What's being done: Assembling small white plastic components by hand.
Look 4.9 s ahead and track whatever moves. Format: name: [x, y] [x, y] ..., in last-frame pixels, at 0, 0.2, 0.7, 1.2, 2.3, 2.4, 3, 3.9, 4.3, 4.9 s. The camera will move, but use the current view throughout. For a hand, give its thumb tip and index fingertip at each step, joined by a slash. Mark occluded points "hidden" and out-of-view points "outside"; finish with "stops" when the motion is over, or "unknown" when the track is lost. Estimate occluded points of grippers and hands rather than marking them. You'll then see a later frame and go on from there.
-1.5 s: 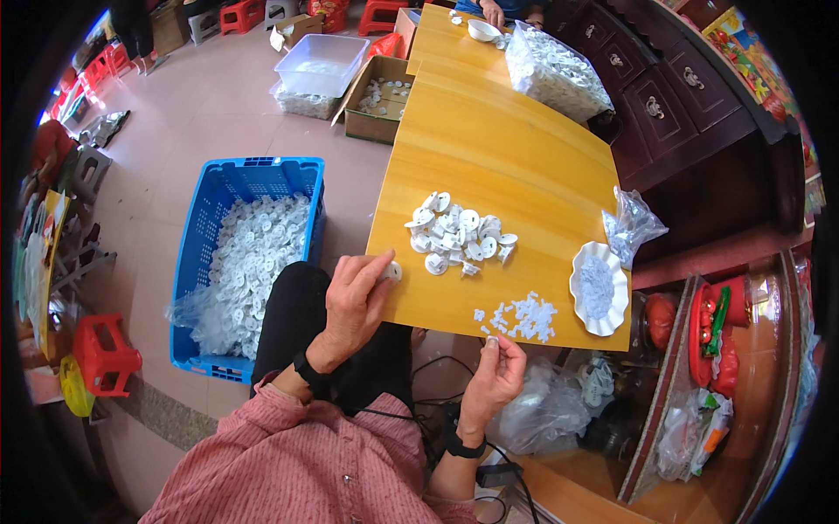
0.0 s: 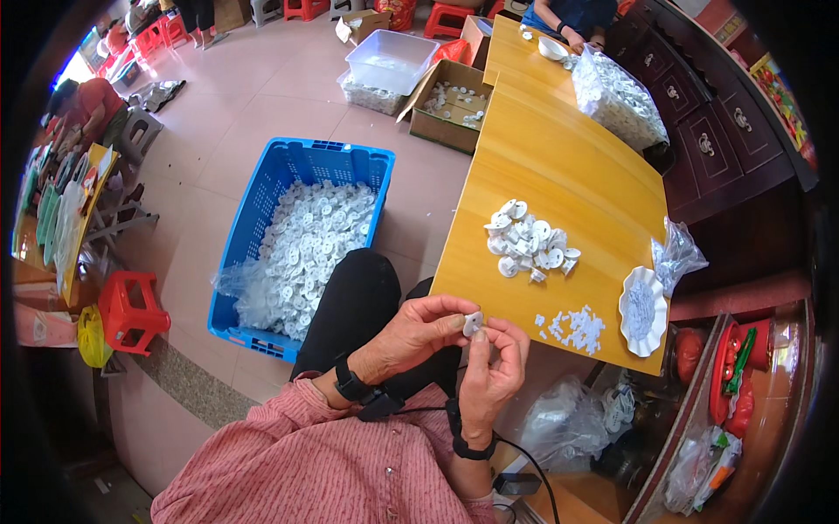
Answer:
right hand: [481, 335]/[481, 333] [480, 334]/[481, 334] [482, 328]/[483, 322] [484, 329]/[482, 322] [519, 325]/[515, 326] [519, 325]/[516, 326] [484, 328]/[486, 328] [481, 328]/[480, 327] [474, 328]/[476, 329] [466, 330]/[464, 329]

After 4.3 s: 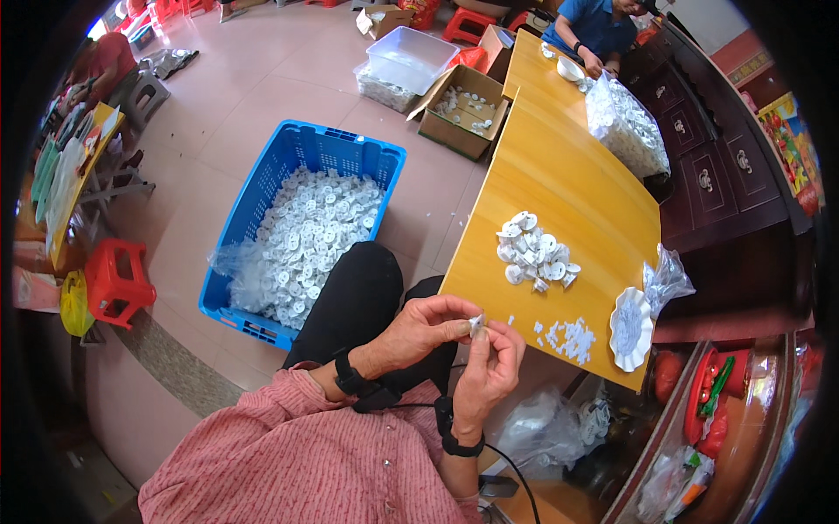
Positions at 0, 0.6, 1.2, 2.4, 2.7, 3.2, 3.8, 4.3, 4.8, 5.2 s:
white plastic disc: [476, 325] [466, 323] [450, 319] hidden hidden hidden hidden hidden hidden hidden
white plastic disc: [540, 286] [540, 286] [540, 286] [540, 286] [540, 286] [540, 286] [540, 286] [539, 286] [480, 303] [434, 316]
left hand: [465, 324]/[477, 311] [454, 322]/[468, 309] [439, 320]/[453, 306] [414, 277]/[405, 266] [406, 271]/[398, 260] [400, 269]/[398, 256] [400, 269]/[397, 254] [398, 271]/[396, 254] [417, 298]/[425, 279] [429, 317]/[445, 301]
right hand: [480, 333]/[481, 335] [473, 334]/[471, 333] [457, 328]/[455, 328] [451, 361]/[463, 354] [439, 362]/[454, 359] [434, 369]/[450, 366] [512, 349]/[516, 346] [539, 299]/[546, 292] [486, 320]/[492, 320] [472, 337]/[477, 330]

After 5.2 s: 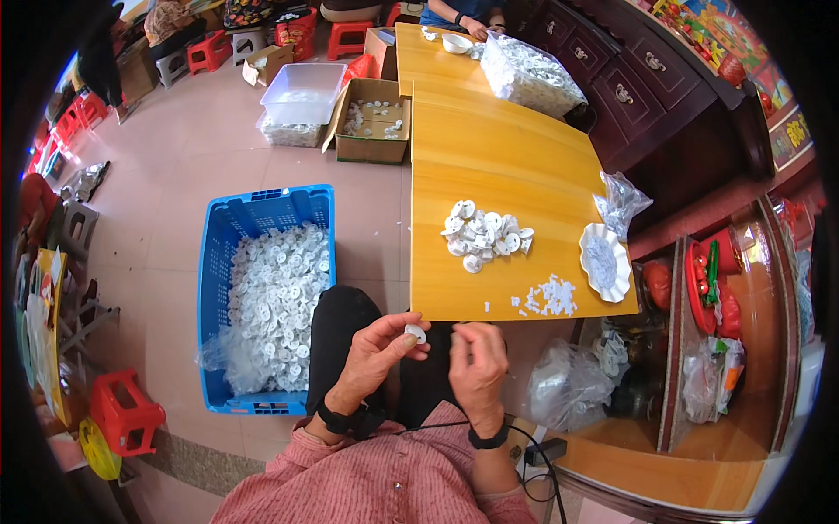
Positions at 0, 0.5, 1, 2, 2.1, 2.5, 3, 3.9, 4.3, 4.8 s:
white plastic disc: [414, 334] [410, 341] [409, 346] [422, 354] [420, 353] [421, 350] [419, 349] [410, 354] [405, 351] [405, 358]
tiny white plastic pin: [486, 307] [488, 305] [481, 323] [454, 337] [451, 338] [437, 345] hidden hidden hidden hidden
left hand: [410, 336]/[419, 315] [405, 342]/[414, 323] [407, 345]/[416, 327] [422, 356]/[435, 334] [422, 356]/[435, 334] [416, 355]/[427, 325] [417, 360]/[424, 332] [413, 370]/[417, 340] [410, 366]/[414, 337] [411, 374]/[416, 344]
right hand: [457, 337]/[459, 330] [493, 325]/[492, 308] [485, 328]/[488, 326] [438, 342]/[443, 339] [438, 344]/[442, 339] [446, 349]/[450, 347] [432, 355]/[439, 352] [424, 359]/[429, 357] stops

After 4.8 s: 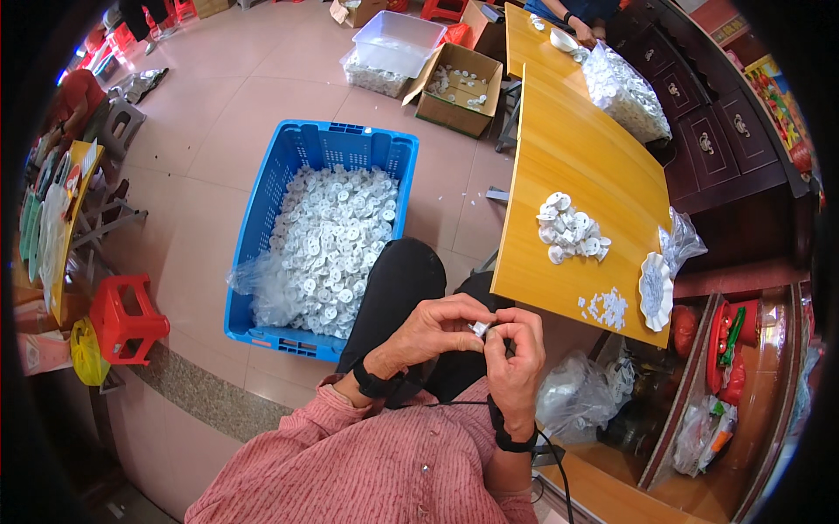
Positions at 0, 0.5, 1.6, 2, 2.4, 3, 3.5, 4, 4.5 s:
white plastic disc: [480, 329] [478, 327] [481, 327] [478, 323] [433, 257] hidden hidden hidden hidden
white plastic disc: [556, 254] [556, 254] [556, 254] [556, 254] [556, 254] [556, 254] [556, 254] [555, 265] [555, 276]
tiny white plastic pin: hidden hidden hidden hidden hidden hidden [575, 305] [563, 314] [550, 323]
left hand: [478, 346]/[491, 317] [480, 347]/[493, 319] [480, 343]/[493, 318] [478, 337]/[490, 314] [420, 257]/[427, 241] [409, 238]/[416, 229] [514, 279]/[514, 266] [551, 268]/[563, 252] [548, 281]/[555, 267]
right hand: [493, 332]/[500, 332] [491, 332]/[498, 332] [491, 332]/[496, 334] [491, 329]/[491, 330] [496, 326]/[498, 326] [543, 321]/[547, 320] [571, 325]/[580, 313] [571, 328]/[576, 324] [557, 327]/[556, 326]

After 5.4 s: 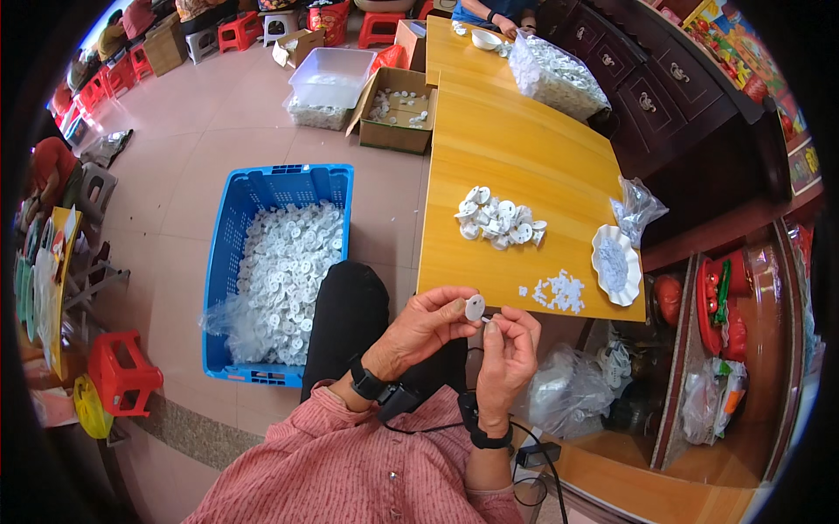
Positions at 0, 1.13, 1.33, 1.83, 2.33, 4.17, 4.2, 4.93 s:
white plastic disc: [475, 308] [478, 320] [478, 317] [475, 316] [473, 317] [466, 318] [467, 318] [415, 274]
left hand: [456, 302]/[472, 293] [464, 318]/[476, 306] [464, 315]/[477, 304] [460, 310]/[474, 301] [461, 313]/[473, 303] [451, 312]/[468, 304] [451, 311]/[468, 304] [400, 271]/[413, 263]
right hand: [491, 326]/[492, 324] [487, 330]/[488, 330] [482, 327]/[486, 327] [484, 325]/[485, 326] [478, 326]/[483, 328] [474, 326]/[474, 327] [475, 326]/[475, 327] [479, 320]/[479, 320]

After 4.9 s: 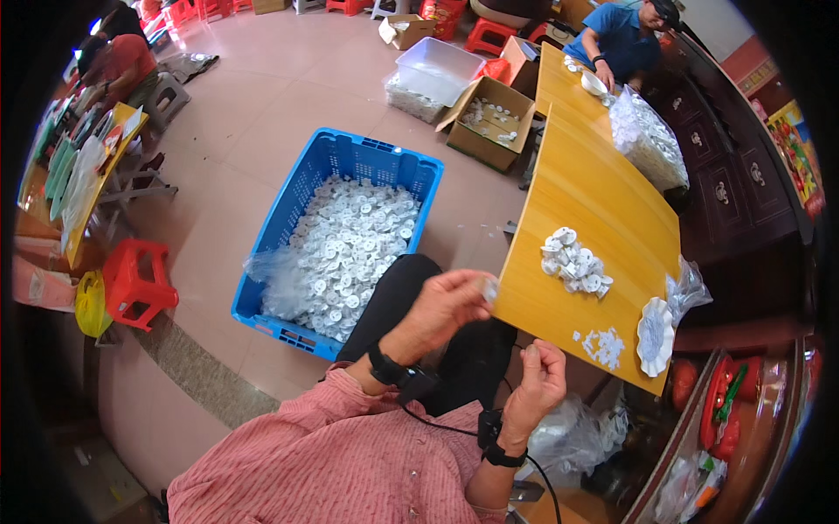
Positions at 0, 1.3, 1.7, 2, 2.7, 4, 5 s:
left hand: [477, 281]/[489, 278] [538, 285]/[557, 262] [536, 284]/[544, 270] [534, 286]/[540, 273] [535, 288]/[544, 272] [534, 292]/[544, 277] [536, 296]/[546, 282]
right hand: [532, 349]/[532, 349] [560, 359]/[569, 354] [560, 355]/[573, 339] [559, 352]/[572, 336] [552, 353]/[565, 332] [551, 344]/[556, 343] [556, 352]/[559, 345]

